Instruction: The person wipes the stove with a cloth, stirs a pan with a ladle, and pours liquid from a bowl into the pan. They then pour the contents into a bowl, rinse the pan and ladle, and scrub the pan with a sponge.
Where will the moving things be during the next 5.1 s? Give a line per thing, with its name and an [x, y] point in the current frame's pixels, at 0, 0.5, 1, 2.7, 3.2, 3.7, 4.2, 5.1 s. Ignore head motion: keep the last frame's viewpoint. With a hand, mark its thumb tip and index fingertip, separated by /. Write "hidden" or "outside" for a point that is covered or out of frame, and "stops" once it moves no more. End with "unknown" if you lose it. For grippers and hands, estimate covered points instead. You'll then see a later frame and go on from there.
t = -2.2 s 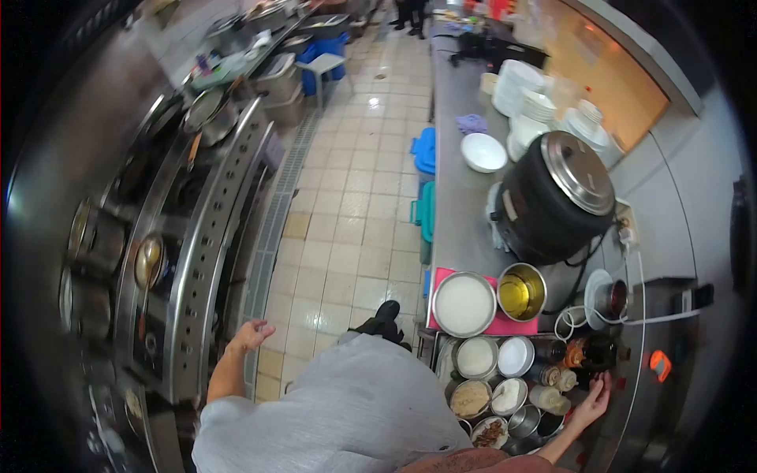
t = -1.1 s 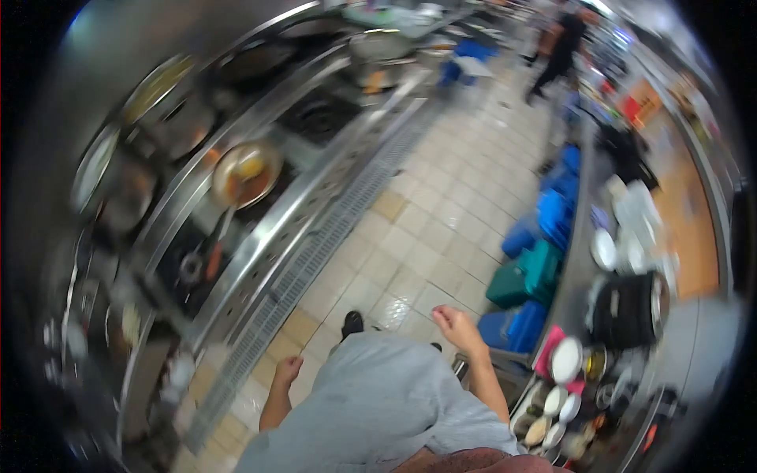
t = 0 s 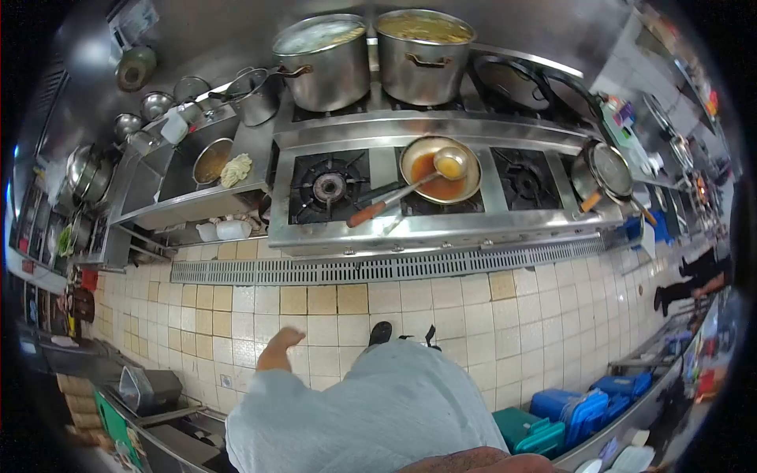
left hand: [306, 336]/[298, 336] [331, 333]/[327, 333] [319, 310]/[311, 308] [383, 310]/[376, 304] [369, 312]/[361, 307] [357, 339]/[350, 336] [333, 298]/[326, 298] [295, 301]/[287, 303]

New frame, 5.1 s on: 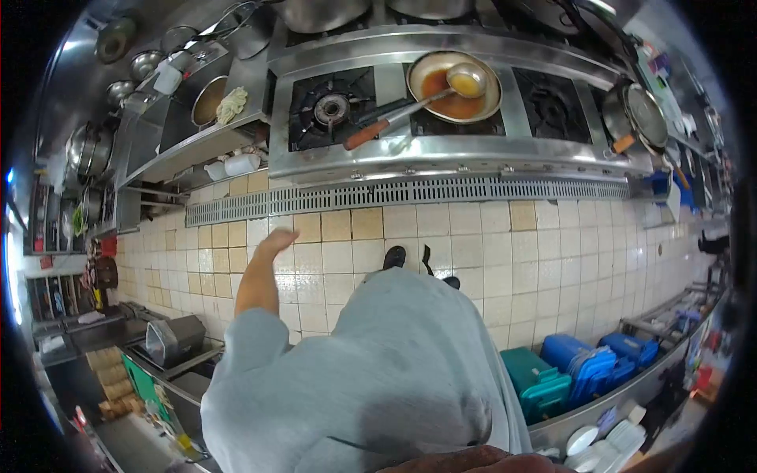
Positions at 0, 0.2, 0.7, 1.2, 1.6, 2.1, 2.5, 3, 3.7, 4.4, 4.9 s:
pale yellow-green cloth: [232, 104] [232, 104] [232, 104] [232, 104] [236, 99] [221, 83] [288, 43] [381, 63] [291, 84] [310, 158] [371, 113]
left hand: [299, 232]/[292, 235] [282, 301]/[271, 307] [323, 230]/[317, 214] [241, 139]/[235, 134] [236, 106]/[230, 99] [198, 72]/[196, 73] [265, 29]/[266, 20] [388, 68]/[397, 60] [283, 94]/[285, 87] [327, 167]/[320, 159] [384, 124]/[374, 107]

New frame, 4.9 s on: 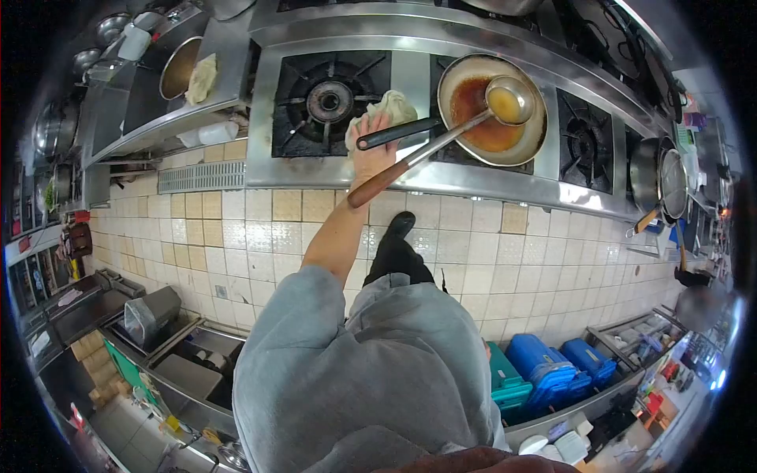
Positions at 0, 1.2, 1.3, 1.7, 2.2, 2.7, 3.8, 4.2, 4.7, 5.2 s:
pale yellow-green cloth: [382, 121] [533, 190] [555, 193] [564, 75] [544, 103] [552, 161] [552, 161] [550, 158] [487, 233] [392, 236]
left hand: [396, 137]/[387, 114] [522, 204]/[534, 197] [545, 199]/[554, 192] [566, 89]/[567, 80] [552, 127]/[548, 120] [585, 209]/[587, 190] [292, 280]/[289, 276] [305, 334]/[298, 325] [405, 251]/[398, 238] [398, 236]/[394, 220]
right hand: [467, 338]/[468, 339] [541, 324]/[538, 325] [546, 321]/[543, 322] [528, 325]/[524, 326] [561, 300]/[556, 301] [534, 313]/[529, 312] [528, 243]/[536, 229] [544, 182]/[560, 159] [498, 244]/[497, 233] [417, 247]/[405, 225]

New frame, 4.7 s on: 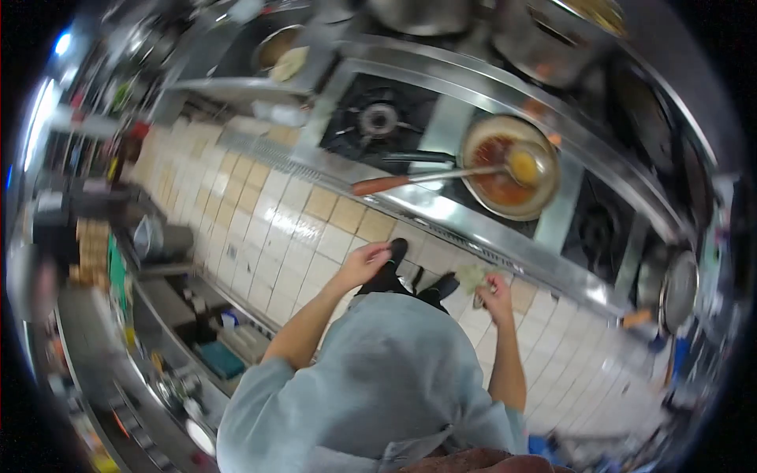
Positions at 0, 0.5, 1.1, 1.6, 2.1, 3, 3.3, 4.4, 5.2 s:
pale yellow-green cloth: [472, 278] [380, 239] [324, 130] stops
steel ladle with wooden handle: [455, 174] [455, 174] [455, 174] [465, 191] [504, 230] [496, 219] [520, 234] [508, 226] [498, 252]
left hand: [388, 256]/[388, 246] [385, 239]/[389, 228] [328, 144]/[319, 121] [375, 205]/[384, 226] [343, 202]/[351, 203] [312, 235]/[310, 234] [309, 245]/[307, 244] [309, 250]/[308, 249] [319, 241]/[318, 238]
right hand: [478, 290]/[481, 280] [395, 251]/[392, 229] [413, 213]/[408, 207] [438, 210]/[424, 198] [469, 262]/[479, 253] [463, 250]/[471, 238] [482, 265]/[502, 253] [469, 257]/[486, 244] [471, 311]/[492, 283]

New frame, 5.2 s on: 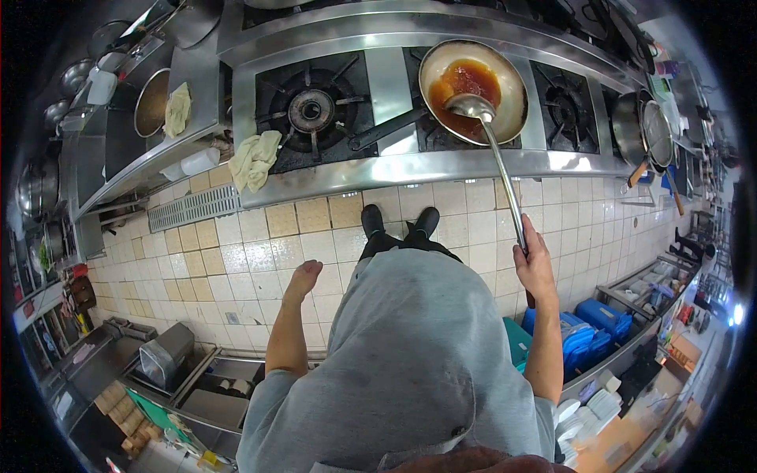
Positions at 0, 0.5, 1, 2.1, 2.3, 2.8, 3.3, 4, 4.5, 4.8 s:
steel ladle with wooden handle: [505, 180] [499, 197] [505, 170] [494, 168] [487, 154] [492, 145] [539, 173] [528, 166] [524, 162] [519, 159]
left hand: [321, 264]/[315, 262] [315, 255]/[311, 253] [310, 270]/[305, 269] [314, 275]/[311, 274] [311, 285]/[307, 285] [314, 298]/[309, 298] [323, 275]/[317, 275] [321, 272]/[314, 270] [322, 281]/[316, 280] [320, 280]/[314, 278]
right hand: [519, 248]/[526, 215] [510, 276]/[519, 245] [510, 234]/[517, 206] [515, 215]/[500, 200] [504, 197]/[487, 187] [498, 171]/[487, 162] [529, 215]/[529, 198] [532, 219]/[540, 202] [532, 210]/[537, 193] [531, 211]/[537, 194]

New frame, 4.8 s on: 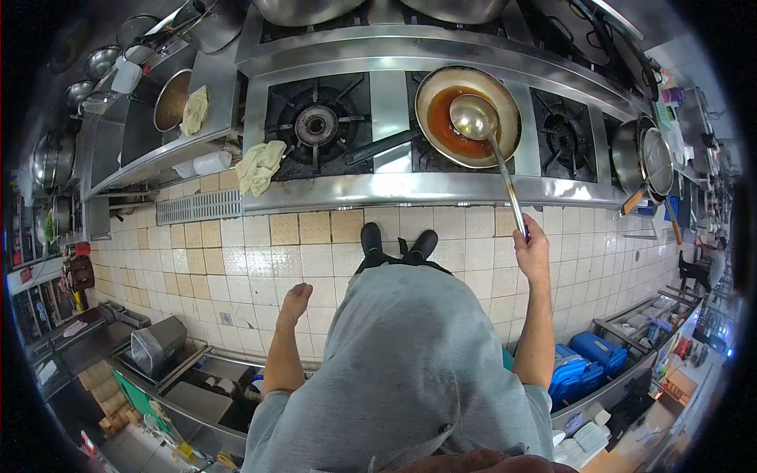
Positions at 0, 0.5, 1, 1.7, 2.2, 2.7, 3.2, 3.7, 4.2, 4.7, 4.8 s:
steel ladle with wooden handle: [507, 182] [519, 185] [473, 179] [392, 385] [501, 362] [564, 338] [477, 203] [455, 195] [509, 333] [423, 455] [412, 467]
left hand: [310, 286]/[305, 285] [305, 241]/[302, 232] [317, 178]/[306, 142] [182, 330]/[123, 284] unknown
right hand: [517, 234]/[524, 218] [538, 239]/[540, 219] [586, 280]/[582, 234] [641, 457]/[666, 430] unknown

